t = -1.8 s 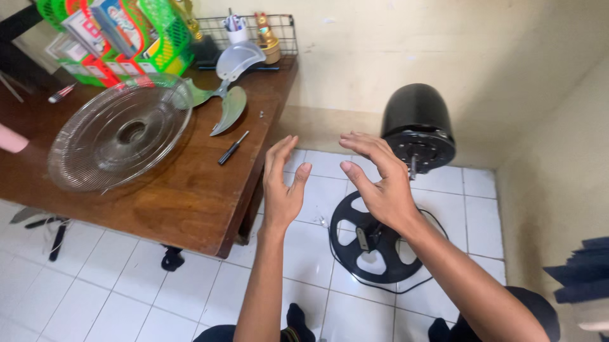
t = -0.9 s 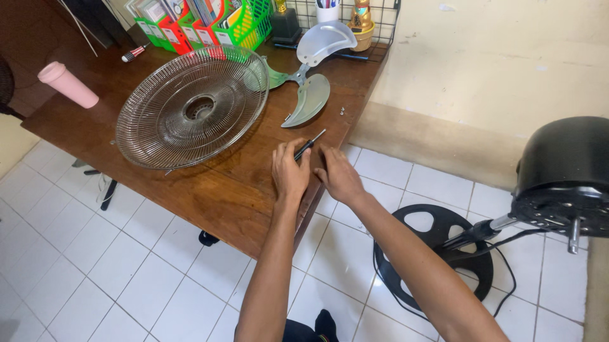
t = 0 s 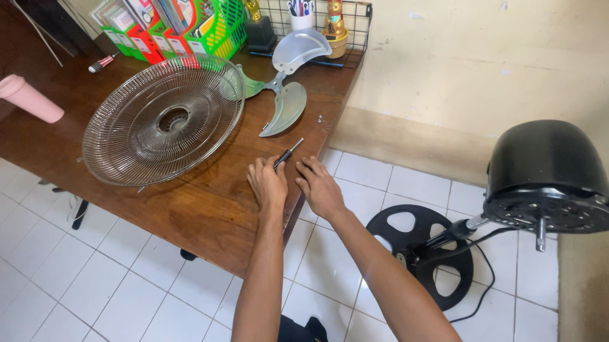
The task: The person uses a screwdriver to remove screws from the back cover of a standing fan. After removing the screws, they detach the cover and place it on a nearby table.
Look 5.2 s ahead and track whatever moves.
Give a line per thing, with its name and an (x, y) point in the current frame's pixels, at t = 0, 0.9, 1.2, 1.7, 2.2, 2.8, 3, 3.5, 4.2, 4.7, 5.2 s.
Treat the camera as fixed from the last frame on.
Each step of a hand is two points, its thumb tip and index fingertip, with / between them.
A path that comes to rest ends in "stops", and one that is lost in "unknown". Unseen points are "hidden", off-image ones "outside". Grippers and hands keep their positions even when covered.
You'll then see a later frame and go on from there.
black-handled screwdriver: (287, 154) (440, 236) (494, 298) outside outside (562, 310) (571, 300) (570, 291) (577, 292) (591, 300) (595, 302)
left hand: (283, 164)/(278, 157) (419, 248)/(418, 233) (464, 307)/(461, 287) outside (599, 237)/outside (592, 228)/(586, 183) (590, 227)/(583, 182) (589, 224)/(583, 182) (589, 225)/(584, 182) (590, 225)/(582, 181) (583, 222)/(578, 180)
right hand: (298, 180)/(299, 165) (459, 269)/(453, 252) (473, 312)/(467, 290) outside outside/(513, 341) (534, 308)/(535, 303) (541, 293)/(543, 290) (538, 286)/(542, 284) (548, 282)/(546, 285) (557, 281)/(559, 283) (550, 286)/(563, 277)

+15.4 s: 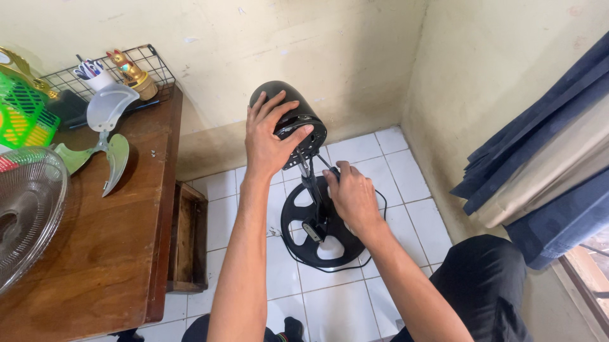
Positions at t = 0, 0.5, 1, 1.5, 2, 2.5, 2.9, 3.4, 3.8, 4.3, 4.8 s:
right hand: (328, 170)/(339, 165) (330, 176)/(332, 167) (330, 176)/(331, 166) (330, 174)/(335, 170) (332, 169)/(339, 176) (329, 167)/(340, 176) (328, 174)/(332, 167) (327, 175)/(337, 174) (330, 172)/(340, 180) (324, 174)/(335, 163) (329, 177)/(331, 169)

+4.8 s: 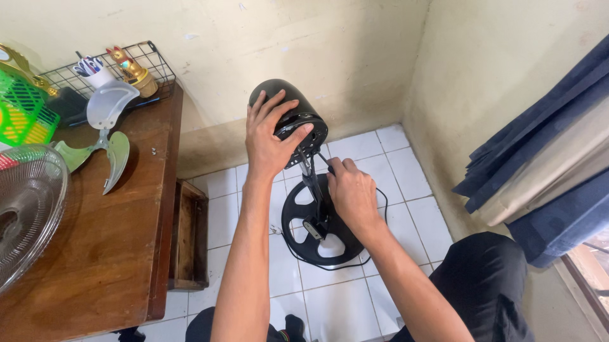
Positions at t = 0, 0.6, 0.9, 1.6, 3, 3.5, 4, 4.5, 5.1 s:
right hand: (330, 175)/(332, 167) (333, 173)/(337, 165) (334, 167)/(339, 176) (335, 168)/(340, 172) (331, 175)/(341, 175) (334, 169)/(342, 174) (336, 167)/(335, 161) (331, 181)/(328, 155) (328, 182)/(326, 159)

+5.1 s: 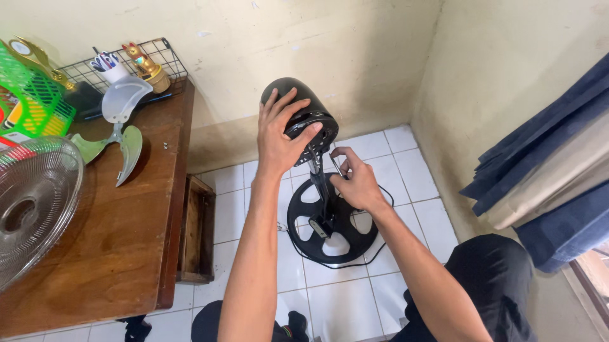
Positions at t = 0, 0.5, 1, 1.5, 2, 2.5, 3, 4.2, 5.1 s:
black-handled screwdriver: (342, 176) (364, 206) (362, 258) (350, 272) (345, 270) (360, 261) (356, 263) (345, 260) (228, 199)
small metal screw: (331, 155) (355, 179) (349, 225) (336, 243) (325, 244) (336, 253) (337, 261) (321, 260) (199, 206)
left hand: (320, 126)/(307, 103) (307, 119)/(290, 93) (330, 228)/(334, 222) (335, 249)/(339, 245) (324, 243)/(327, 240) (335, 259)/(329, 257) (338, 269)/(330, 253) (317, 259)/(315, 256) (189, 209)/(191, 208)
right hand: (336, 179)/(335, 156) (357, 213)/(358, 178) (356, 263)/(355, 228) (345, 282)/(342, 247) (343, 279)/(332, 249) (346, 260)/(342, 254) (343, 261)/(340, 262) (329, 264)/(324, 261) (210, 211)/(209, 206)

